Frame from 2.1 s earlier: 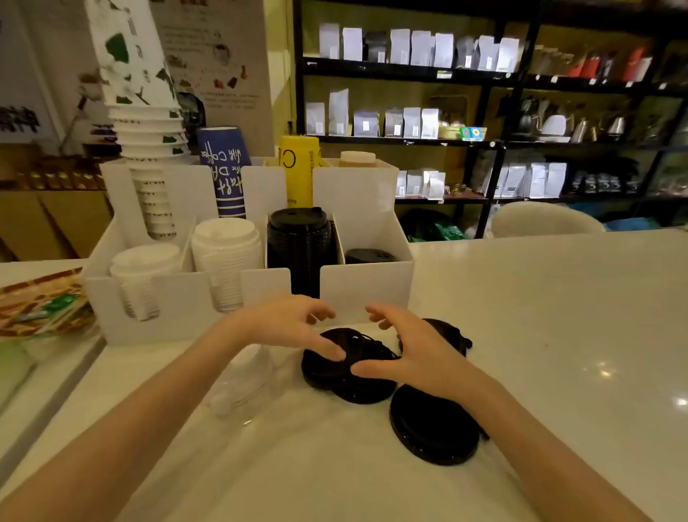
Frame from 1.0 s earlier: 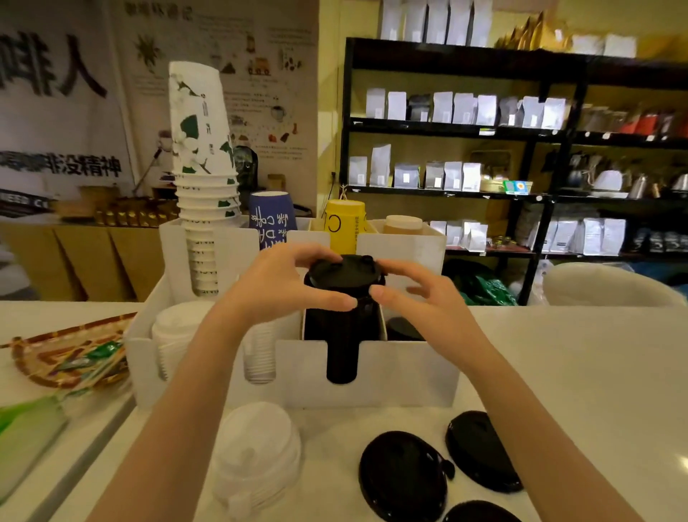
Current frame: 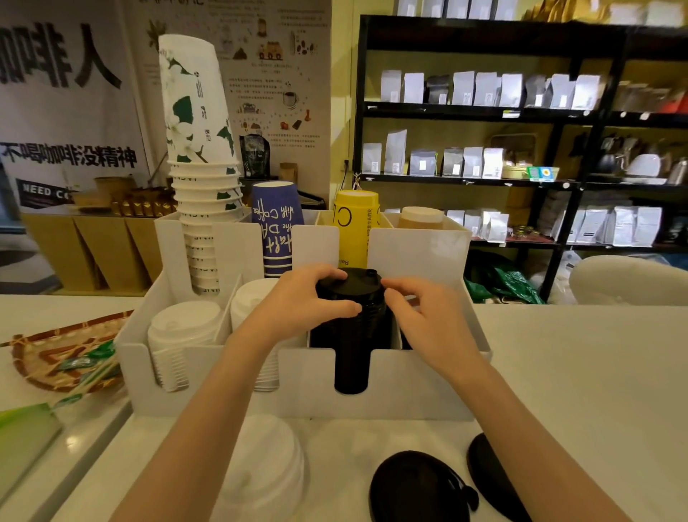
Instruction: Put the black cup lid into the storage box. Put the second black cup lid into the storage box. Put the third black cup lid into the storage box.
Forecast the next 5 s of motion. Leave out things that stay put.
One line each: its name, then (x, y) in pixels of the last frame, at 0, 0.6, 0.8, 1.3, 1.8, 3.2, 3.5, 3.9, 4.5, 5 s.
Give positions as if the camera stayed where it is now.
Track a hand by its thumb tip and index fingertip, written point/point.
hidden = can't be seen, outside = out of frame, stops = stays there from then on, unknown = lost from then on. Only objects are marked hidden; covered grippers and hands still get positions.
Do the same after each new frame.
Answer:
black cup lid: (419, 493) (419, 493) (419, 493) (421, 483) (415, 439) (348, 274) (348, 279) stops
black cup lid: (497, 477) (497, 477) (497, 477) (497, 477) (497, 477) (497, 477) (497, 477) (497, 477) (497, 477) (523, 481)
left hand: (363, 303)/(354, 270) (366, 308)/(350, 264) (386, 340)/(366, 273) outside/(420, 434) outside/(411, 400) (366, 294)/(334, 241) (362, 295)/(335, 249) (368, 299)/(344, 257) (447, 319)/(435, 276) (516, 439)/(509, 402)
right hand: (390, 284)/(379, 270) (393, 356)/(401, 291) (423, 391)/(438, 315) (475, 465)/(446, 447) (468, 450)/(431, 422) (398, 271)/(373, 264) (398, 273)/(372, 282) (389, 284)/(369, 269) (469, 353)/(478, 303) (566, 497)/(552, 463)

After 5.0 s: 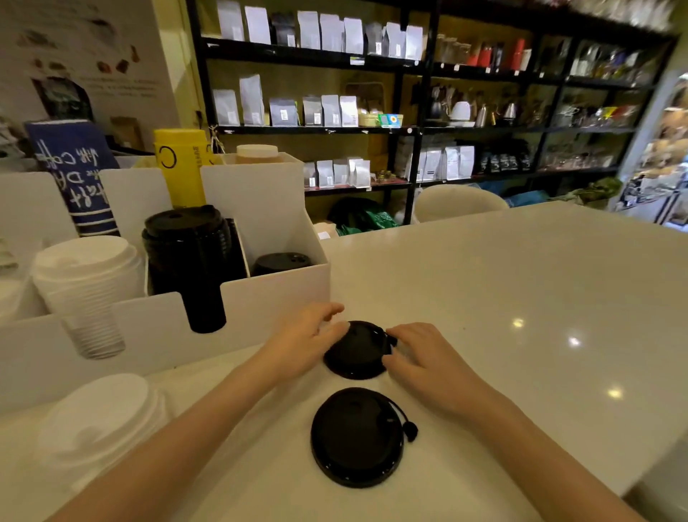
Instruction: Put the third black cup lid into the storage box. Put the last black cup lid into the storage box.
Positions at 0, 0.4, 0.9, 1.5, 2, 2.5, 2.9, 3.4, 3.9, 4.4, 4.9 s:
black cup lid: (357, 349) (355, 347) (315, 247) (192, 199) (178, 212) stops
black cup lid: (358, 436) (358, 436) (358, 436) (358, 436) (358, 436) (358, 436) (358, 436) (358, 436) (358, 430) (335, 355) (253, 236)
left hand: (350, 321)/(347, 298) (364, 367)/(352, 313) (322, 256)/(305, 215) (199, 203)/(169, 171) (183, 215)/(164, 189) (185, 220)/(178, 197) (199, 212)/(181, 186) (345, 326)/(345, 289) (350, 481)/(372, 393) (328, 384)/(340, 315) (255, 253)/(243, 196)
right hand: (384, 348)/(378, 331) (381, 350)/(374, 330) (356, 242)/(337, 234) (234, 194)/(204, 175) (215, 212)/(187, 202) (216, 233)/(204, 198) (272, 272)/(260, 239) (363, 358)/(353, 320) (372, 466)/(372, 421) (352, 378)/(352, 334) (280, 239)/(279, 208)

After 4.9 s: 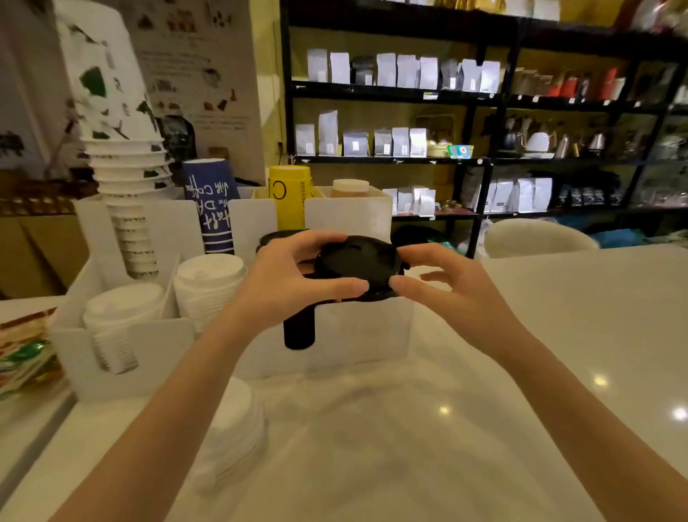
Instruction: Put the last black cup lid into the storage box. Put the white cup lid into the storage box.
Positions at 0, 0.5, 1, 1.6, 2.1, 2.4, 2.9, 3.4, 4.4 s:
black cup lid: (359, 268) (296, 221) (290, 237) stops
stack of white cup lids: (226, 430) (226, 430) (226, 430) (226, 430) (226, 430) (226, 430) (226, 430) (209, 426) (114, 281)
left hand: (367, 286)/(355, 232) (309, 226)/(283, 201) (301, 238)/(280, 218) (301, 244)/(283, 219) (299, 243)/(286, 218) (258, 228)/(253, 206) (240, 460)/(167, 355) (228, 468)/(191, 382) (122, 305)/(82, 256)
right hand: (388, 274)/(386, 245) (330, 212)/(306, 196) (324, 230)/(312, 233) (320, 233)/(307, 222) (312, 245)/(307, 225) (281, 248)/(289, 200) (204, 355)/(188, 345) (203, 406)/(199, 381) (117, 260)/(127, 244)

